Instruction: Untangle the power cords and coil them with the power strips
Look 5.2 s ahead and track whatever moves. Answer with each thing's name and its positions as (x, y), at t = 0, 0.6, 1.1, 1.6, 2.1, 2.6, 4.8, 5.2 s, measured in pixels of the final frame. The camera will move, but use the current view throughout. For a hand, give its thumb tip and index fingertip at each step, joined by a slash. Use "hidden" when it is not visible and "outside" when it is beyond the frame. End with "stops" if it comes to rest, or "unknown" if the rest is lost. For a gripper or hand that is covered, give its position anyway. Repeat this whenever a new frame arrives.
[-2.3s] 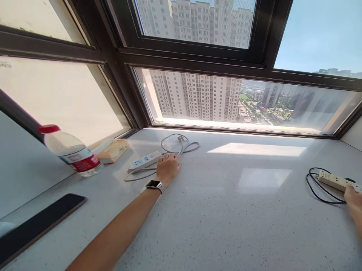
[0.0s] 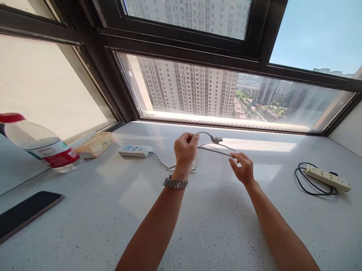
white power strip with gray cord: (135, 151) hidden hidden (134, 151) (136, 157) (132, 158) hidden (144, 177)
left hand: (198, 135)/(197, 140) (87, 111)/(110, 126) (139, 122)/(141, 138) unknown
right hand: (231, 158)/(228, 156) (259, 152)/(255, 155) (189, 194)/(189, 195) (239, 153)/(242, 160) (253, 155)/(251, 167) (259, 142)/(249, 147) (260, 143)/(262, 148) (264, 139)/(254, 143)

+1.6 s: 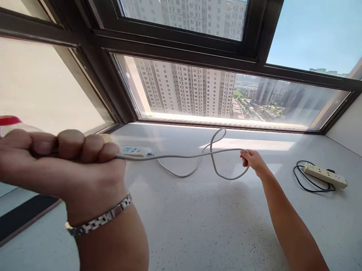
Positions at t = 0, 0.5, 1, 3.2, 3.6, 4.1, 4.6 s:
white power strip with gray cord: (134, 151) (140, 155) (136, 156) hidden (147, 174) (148, 173) (154, 174)
right hand: (238, 152)/(241, 160) (252, 153)/(250, 166) (257, 141)/(247, 146) (258, 142)/(261, 147) (262, 138)/(253, 142) (271, 135)/(256, 141) (271, 134)/(253, 140)

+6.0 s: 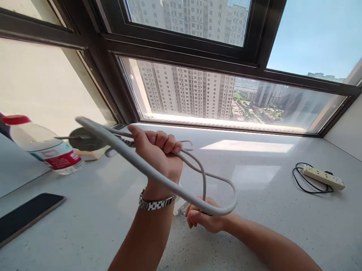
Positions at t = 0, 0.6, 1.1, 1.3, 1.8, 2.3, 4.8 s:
white power strip with gray cord: (181, 205) (243, 200) (239, 198) (236, 201) (235, 193) (241, 173) (242, 178)
left hand: (127, 123)/(150, 146) (154, 131)/(156, 139) (119, 135)/(137, 141) (91, 144)/(123, 149) (53, 150)/(98, 156) (126, 118)/(134, 132) (229, 182)/(241, 177)
right hand: (190, 213)/(193, 228) (235, 159)/(224, 158) (223, 177)/(224, 169) (220, 188)/(221, 175) (221, 197)/(228, 184) (239, 179)/(227, 172) (245, 161)/(234, 143)

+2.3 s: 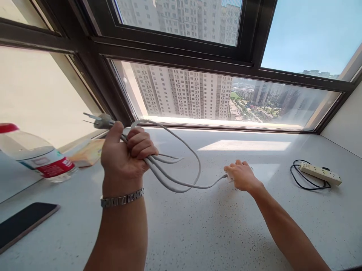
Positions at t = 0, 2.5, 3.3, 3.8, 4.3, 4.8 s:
white power strip with gray cord: (239, 173) (239, 178) (228, 144) (239, 155) (268, 143) (244, 154)
left hand: (118, 122)/(126, 136) (225, 182)/(238, 177) (232, 154)/(223, 154) (240, 168)/(237, 163) (230, 159)/(224, 166) (213, 144)/(211, 147)
right hand: (237, 179)/(225, 173) (241, 161)/(230, 143) (226, 157)/(229, 155) (228, 155)/(230, 153) (258, 141)/(261, 143) (236, 156)/(238, 154)

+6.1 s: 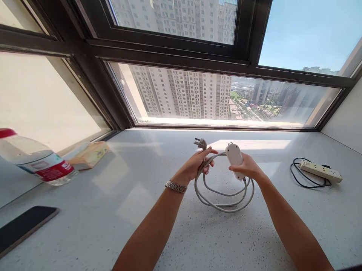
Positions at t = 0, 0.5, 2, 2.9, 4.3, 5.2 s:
cream power strip with black cord: (321, 171) (321, 171) (321, 171) (321, 171) (321, 171) (306, 168)
white power strip with gray cord: (236, 161) (239, 155) (243, 164) (270, 156) (285, 147) (285, 147)
left hand: (214, 148)/(217, 152) (199, 140)/(194, 140) (215, 169)/(207, 168) (221, 169)/(217, 161) (220, 171)/(219, 167) (220, 171)/(220, 167)
right hand: (229, 168)/(232, 161) (231, 160)/(233, 157) (235, 166)/(240, 167) (266, 154)/(268, 156) (281, 162)/(282, 160) (325, 176)/(329, 171)

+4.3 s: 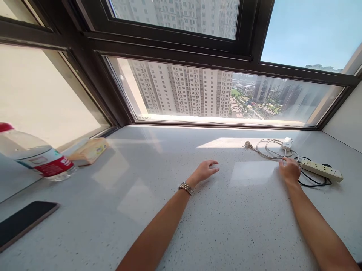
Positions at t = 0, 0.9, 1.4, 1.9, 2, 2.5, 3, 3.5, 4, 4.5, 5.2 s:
cream power strip with black cord: (322, 170) (307, 167) (308, 168) (306, 161) (305, 159) (304, 157) (305, 157) (304, 157) (303, 157) (297, 157) (307, 155)
white power strip with gray cord: (287, 145) (287, 145) (287, 145) (287, 145) (287, 145) (287, 145) (286, 145) (285, 145) (271, 156) (256, 163) (307, 170)
left hand: (220, 168)/(219, 164) (220, 168)/(220, 165) (221, 168)/(220, 164) (221, 168)/(220, 164) (221, 168)/(220, 165) (221, 169)/(220, 165) (221, 169)/(220, 165) (222, 168)/(221, 165) (230, 154)/(232, 155) (159, 122)/(164, 141) (79, 125)/(100, 144)
right hand: (281, 161)/(282, 159) (325, 175)/(329, 170) (336, 164)/(339, 166) unknown

